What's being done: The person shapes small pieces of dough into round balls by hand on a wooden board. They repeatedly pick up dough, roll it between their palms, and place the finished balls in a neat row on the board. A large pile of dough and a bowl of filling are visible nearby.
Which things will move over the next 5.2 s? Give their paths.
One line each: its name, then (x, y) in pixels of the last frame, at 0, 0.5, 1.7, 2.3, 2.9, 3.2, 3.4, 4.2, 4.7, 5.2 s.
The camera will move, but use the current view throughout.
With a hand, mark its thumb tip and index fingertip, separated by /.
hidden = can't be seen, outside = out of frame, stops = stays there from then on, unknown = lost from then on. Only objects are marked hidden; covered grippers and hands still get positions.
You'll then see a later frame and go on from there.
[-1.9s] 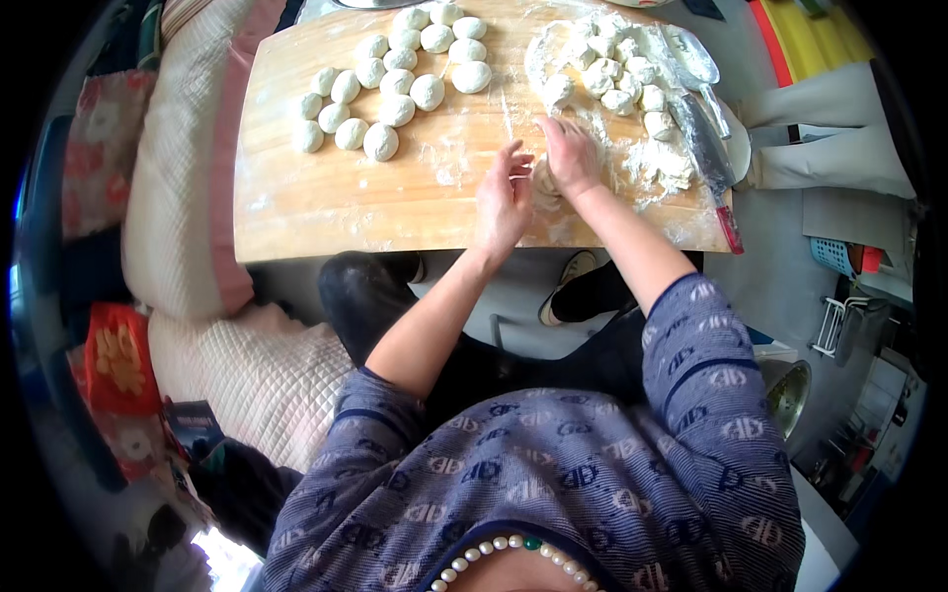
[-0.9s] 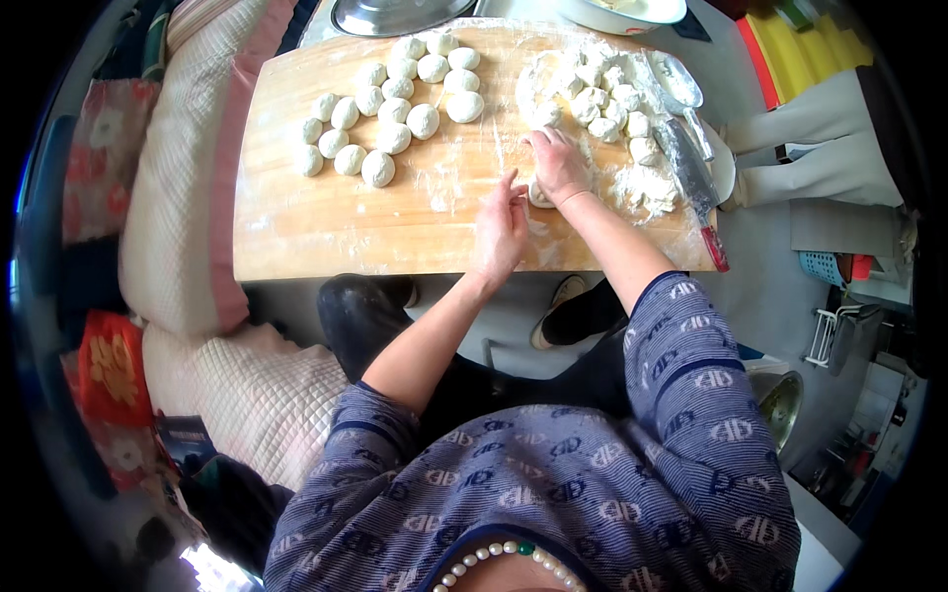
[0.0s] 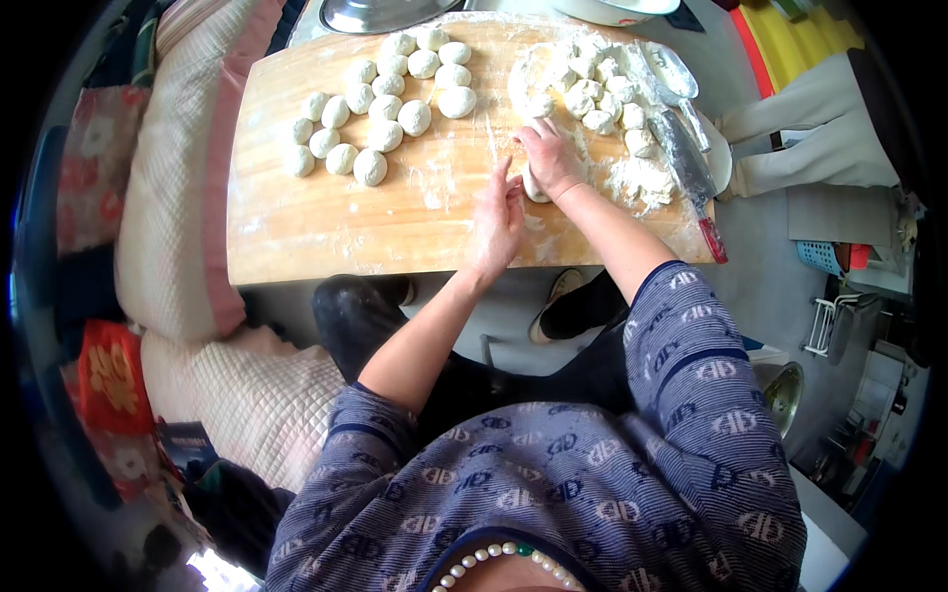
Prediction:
dough ball: (533, 185) (525, 187) (524, 188) (526, 204) (530, 191) (526, 208) (529, 187) (526, 192) (528, 187) (528, 183)
left hand: (511, 198)/(506, 158) (509, 209)/(507, 158) (499, 210)/(497, 160) (510, 213)/(515, 162) (502, 204)/(497, 158) (512, 226)/(516, 168) (507, 218)/(502, 162) (517, 221)/(506, 163) (521, 215)/(504, 157) (521, 210)/(505, 153)
right hand: (527, 137)/(519, 135) (517, 140)/(514, 136) (524, 147)/(522, 150) (529, 162)/(526, 166) (532, 153)/(533, 157) (521, 162)/(524, 167) (527, 151)/(530, 154) (524, 150)/(523, 153) (521, 146)/(523, 151) (522, 138)/(523, 140)

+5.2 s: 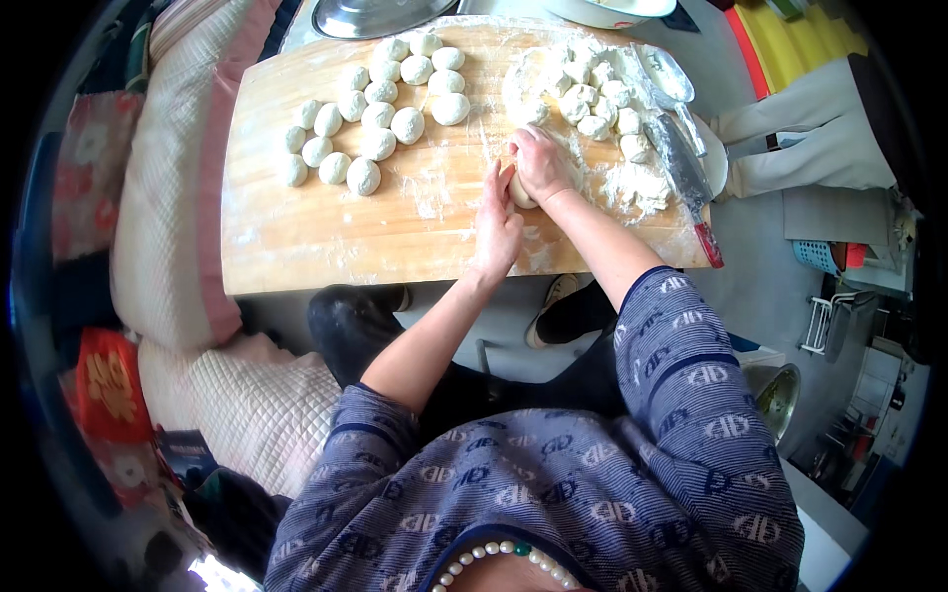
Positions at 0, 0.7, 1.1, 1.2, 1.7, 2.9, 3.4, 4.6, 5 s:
dough ball: (521, 191) (520, 211) (520, 206) (525, 193) (526, 190) (536, 194) (533, 196) (455, 162) (421, 153)
dough ball: (533, 112) (533, 112) (533, 112) (533, 112) (533, 112) (533, 112) (533, 112) (528, 120) (535, 196)
left hand: (514, 219)/(498, 161) (520, 235)/(504, 172) (519, 231)/(501, 169) (517, 224)/(499, 162) (518, 221)/(502, 160) (526, 232)/(512, 166) (531, 232)/(516, 173) (463, 188)/(475, 157) (497, 201)/(499, 165)
right hand: (515, 145)/(516, 147) (519, 160)/(519, 164) (516, 161)/(516, 164) (518, 150)/(517, 152) (531, 145)/(525, 149) (537, 147)/(537, 156) (535, 153)/(534, 156) (536, 132)/(526, 113) (542, 199)/(538, 187)

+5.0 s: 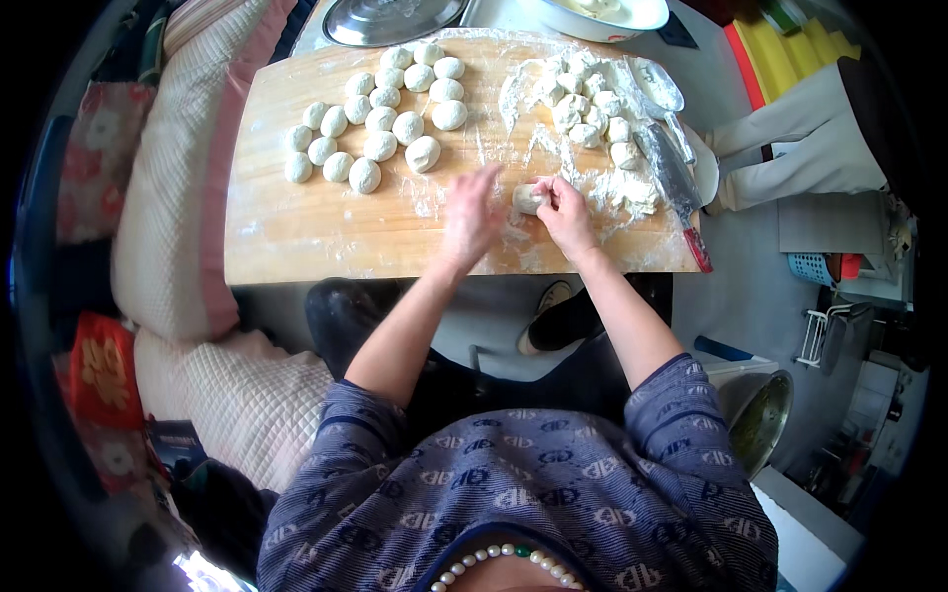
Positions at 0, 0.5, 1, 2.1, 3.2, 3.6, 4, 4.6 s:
dough ball: (529, 198) (524, 214) (537, 201) (521, 213) (513, 195) (520, 195) (518, 191) (505, 197)
left hand: (493, 203)/(495, 169) (509, 216)/(510, 201) (510, 213)/(515, 183) (513, 221)/(508, 175) (492, 212)/(486, 164) (496, 207)/(486, 166) (499, 217)/(487, 167) (500, 222)/(488, 168)
right hand: (536, 203)/(533, 192) (525, 170)/(520, 161) (542, 159)/(531, 147) (523, 167)/(518, 157) (513, 154)/(506, 147) (518, 151)/(514, 146) (517, 154)/(515, 151) (503, 159)/(503, 161)

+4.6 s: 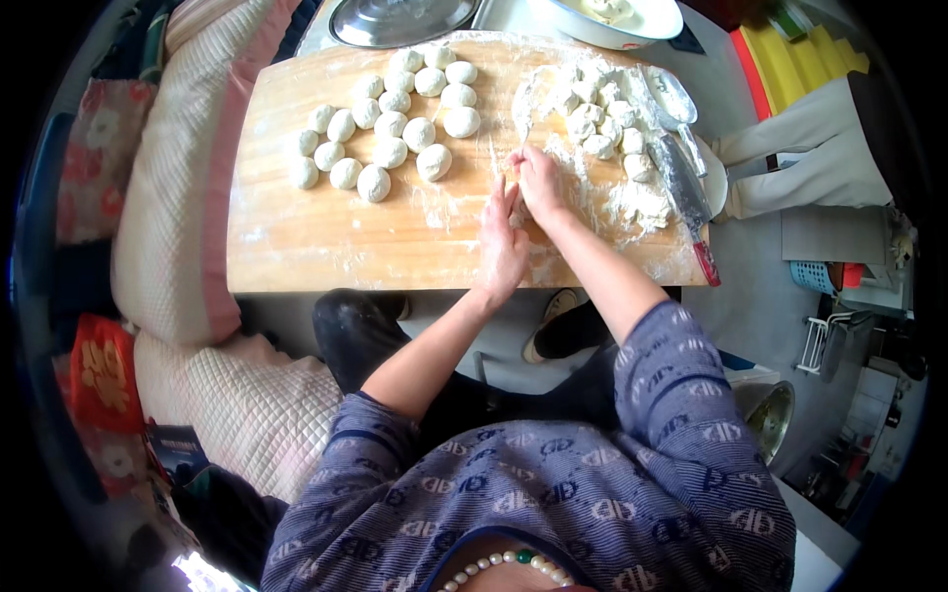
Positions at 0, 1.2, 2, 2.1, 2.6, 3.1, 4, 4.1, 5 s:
left hand: (513, 234)/(502, 178) (504, 231)/(489, 178) (509, 233)/(493, 176) (513, 233)/(497, 176) (505, 215)/(496, 168) (498, 210)/(500, 175) (529, 223)/(523, 206) (526, 223)/(521, 205) (523, 246)/(521, 183)
right hand: (517, 168)/(516, 170) (511, 163)/(512, 167) (512, 163)/(514, 166) (510, 164)/(511, 169) (570, 164)/(559, 153) (634, 218)/(635, 206) (536, 181)/(529, 177) (533, 176)/(528, 170) (536, 173)/(527, 167)

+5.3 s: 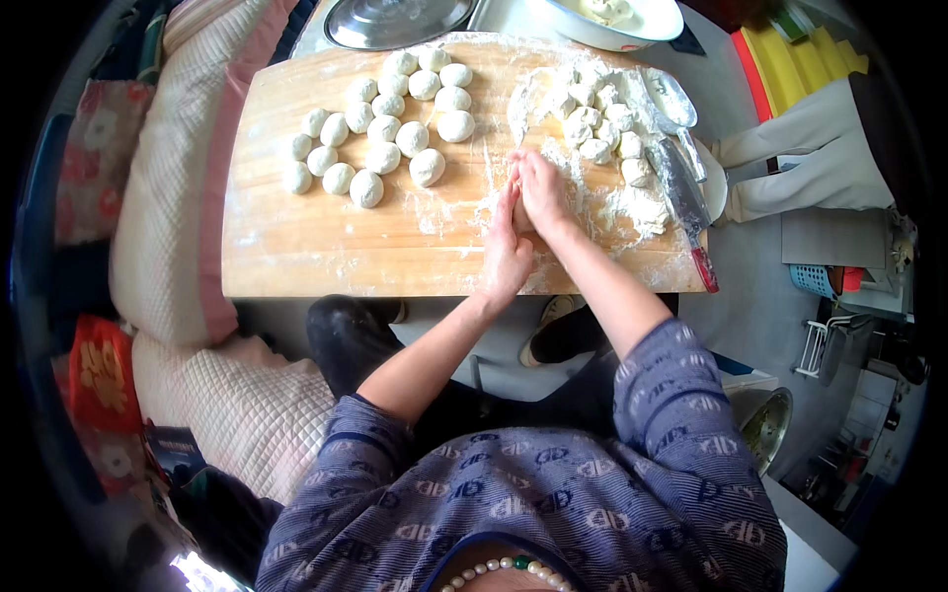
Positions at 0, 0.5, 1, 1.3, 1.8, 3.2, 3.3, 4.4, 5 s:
dough ball: (523, 215) (524, 229) (525, 221) (521, 220) (523, 221) (508, 206) (504, 204) (519, 194) (514, 207)
left hand: (518, 239)/(510, 178) (520, 249)/(513, 188) (517, 244)/(509, 180) (517, 245)/(511, 180) (517, 242)/(512, 175) (504, 224)/(486, 165) (503, 221)/(487, 165) (523, 207)/(511, 186) (514, 198)/(524, 183)
right hand: (525, 165)/(518, 159) (525, 178)/(518, 174) (522, 171)/(517, 168) (520, 171)/(512, 169) (525, 172)/(519, 171) (514, 167)/(509, 137) (512, 165)/(505, 135) (526, 200)/(535, 188) (529, 203)/(532, 198)

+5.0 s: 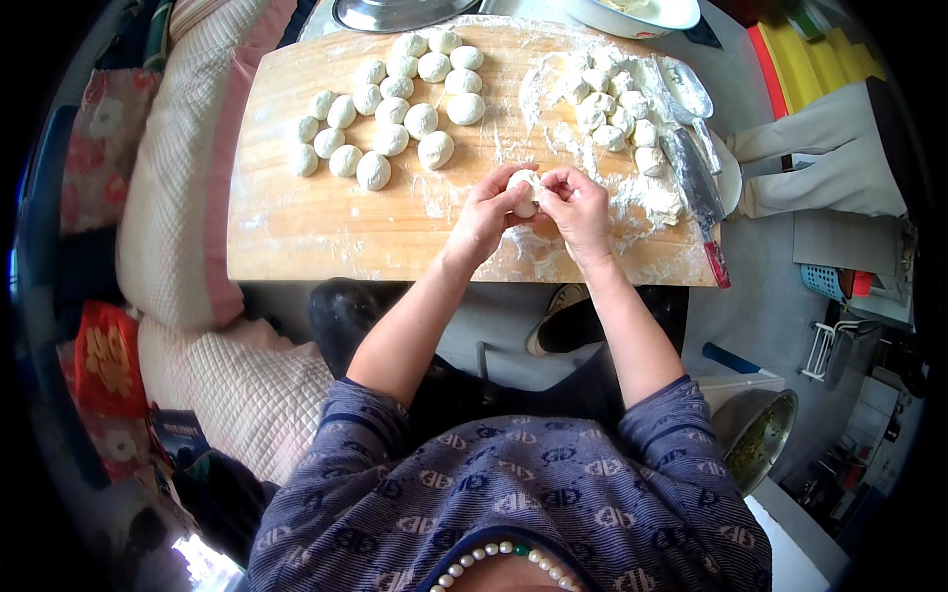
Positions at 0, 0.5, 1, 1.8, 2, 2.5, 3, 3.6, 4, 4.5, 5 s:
dough ball: (524, 192) (528, 196) (491, 178) (466, 152) (451, 130) (457, 117) stops
dough piece: (609, 138) (609, 138) (609, 138) (609, 138) (609, 138) (552, 176) (514, 212) (534, 211) (528, 193) (521, 194) (511, 201)
left hand: (525, 184)/(535, 169) (531, 188)/(539, 174) (491, 170)/(500, 159) (494, 167)/(504, 138) (470, 144)/(486, 117) (495, 189)/(495, 157) (519, 218)/(515, 192) (512, 220)/(516, 188) (508, 210)/(519, 180) (517, 204)/(512, 184) (511, 218)/(513, 202)
right hand: (540, 189)/(543, 184) (539, 195)/(542, 189) (585, 200)/(581, 192) (667, 210)/(672, 204) (669, 198)/(673, 189) (560, 186)/(555, 179) (517, 166)/(513, 159) (531, 164)/(525, 152) (536, 146)/(524, 142) (538, 156)/(526, 154) (522, 165)/(518, 163)

